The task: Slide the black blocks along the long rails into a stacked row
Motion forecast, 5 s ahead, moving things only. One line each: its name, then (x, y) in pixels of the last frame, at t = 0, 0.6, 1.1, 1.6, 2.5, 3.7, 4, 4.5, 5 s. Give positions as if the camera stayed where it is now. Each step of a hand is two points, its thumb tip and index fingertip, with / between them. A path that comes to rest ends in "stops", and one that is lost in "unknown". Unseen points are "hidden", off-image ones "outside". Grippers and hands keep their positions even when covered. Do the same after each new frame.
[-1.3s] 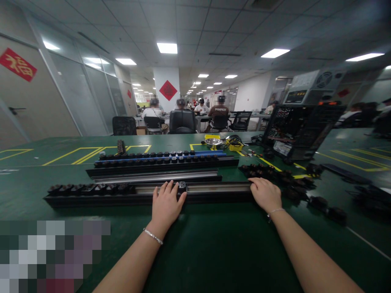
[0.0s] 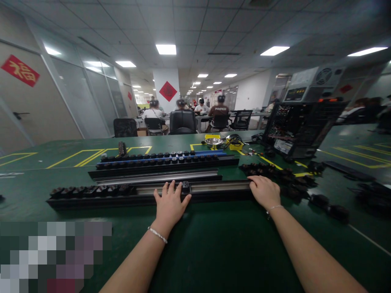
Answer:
small black block: (186, 187) (188, 187) (189, 187) (192, 186) (193, 186) (203, 186) (205, 185) (208, 185) (211, 185)
right hand: (254, 182)/(247, 179) (254, 182)/(248, 179) (239, 183)/(235, 179) (204, 199)/(197, 191) (208, 200)/(198, 191) (218, 200)/(208, 190) (219, 199)/(209, 190) (224, 200)/(213, 189) (227, 198)/(216, 189)

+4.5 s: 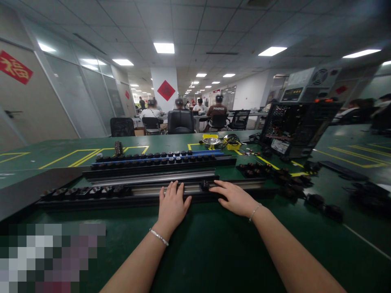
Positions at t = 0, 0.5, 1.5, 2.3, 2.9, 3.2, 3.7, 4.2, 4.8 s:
small black block: (205, 186) (208, 185) (217, 184) (218, 184) (223, 184) (226, 183) (236, 181) (241, 181) (249, 180)
right hand: (220, 200)/(209, 189) (224, 199)/(212, 190) (231, 196)/(222, 190) (214, 183)/(212, 181) (221, 183)/(218, 181) (225, 183)/(222, 178) (233, 183)/(234, 178) (237, 182)/(239, 179) (245, 183)/(247, 178)

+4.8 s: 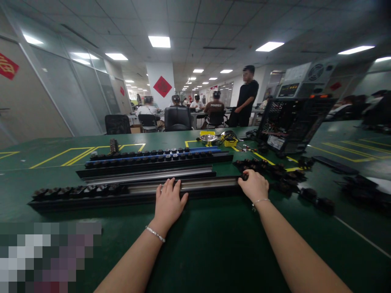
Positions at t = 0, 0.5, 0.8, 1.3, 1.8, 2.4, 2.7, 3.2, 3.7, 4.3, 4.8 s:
small black block: (245, 176) (248, 176) (252, 176) (256, 175) (258, 175) (263, 176) (265, 176) (267, 175) (272, 176) (275, 176) (279, 178)
right hand: (241, 179)/(243, 174) (244, 178)/(247, 173) (247, 177)/(252, 173) (251, 177)/(255, 173) (253, 177)/(258, 174) (256, 177)/(262, 174) (259, 177)/(264, 174) (261, 176)/(266, 174) (265, 176)/(270, 174) (268, 176)/(272, 174) (270, 177)/(274, 175)

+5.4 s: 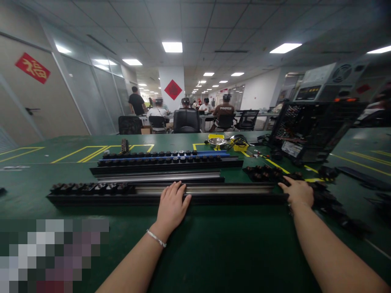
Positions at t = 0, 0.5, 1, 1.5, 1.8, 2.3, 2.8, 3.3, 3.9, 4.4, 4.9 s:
small black block: (131, 188) (132, 187) (133, 186) (133, 186) (134, 186) (133, 187) (135, 187) (138, 187) (140, 187) (143, 187) (145, 188)
left hand: (188, 195)/(186, 186) (147, 182)/(138, 175) (141, 186)/(135, 180) (142, 187)/(137, 182) (141, 185)/(131, 177) (138, 185)/(124, 180) (142, 185)/(131, 182) (143, 183)/(136, 181) (148, 183)/(140, 182) (150, 183)/(142, 182) (152, 186)/(142, 182)
right hand: (279, 181)/(283, 178) (288, 176)/(282, 174) (264, 184)/(259, 178) (262, 183)/(257, 181) stops

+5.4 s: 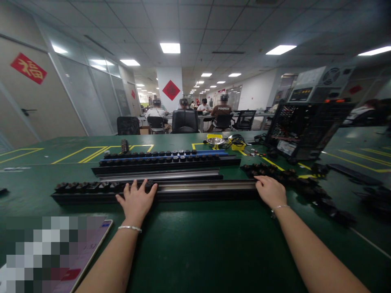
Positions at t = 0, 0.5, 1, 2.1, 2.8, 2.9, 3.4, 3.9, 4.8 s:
small black block: (149, 186) (151, 186) (154, 186) (158, 185) (161, 186) (162, 186) (164, 186) (166, 186) (172, 185)
left hand: (155, 185)/(146, 180) (156, 186)/(146, 180) (159, 186)/(149, 180) (162, 187)/(153, 180) (165, 187)/(156, 180) (165, 187)/(156, 180) (167, 188)/(159, 180) (168, 188)/(161, 181) (174, 190)/(168, 182)

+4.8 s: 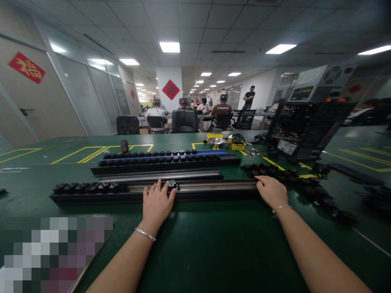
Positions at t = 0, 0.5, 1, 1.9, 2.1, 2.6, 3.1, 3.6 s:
small black block: (172, 186) (174, 186) (176, 186) (178, 186) (179, 186) (182, 186) (182, 189) (184, 191)
left hand: (174, 190)/(168, 182) (176, 191)/(169, 182) (178, 192)/(172, 183) (181, 194)/(175, 183) (181, 195)/(176, 184) (180, 196)/(177, 185) (177, 199)/(177, 189) (175, 208)/(180, 191)
right hand: (261, 181)/(255, 178) (261, 181)/(255, 178) (261, 181)/(255, 178) (261, 181)/(255, 178) (252, 181)/(248, 179) (221, 192)/(216, 185) (222, 198)/(215, 189) (224, 203)/(217, 191)

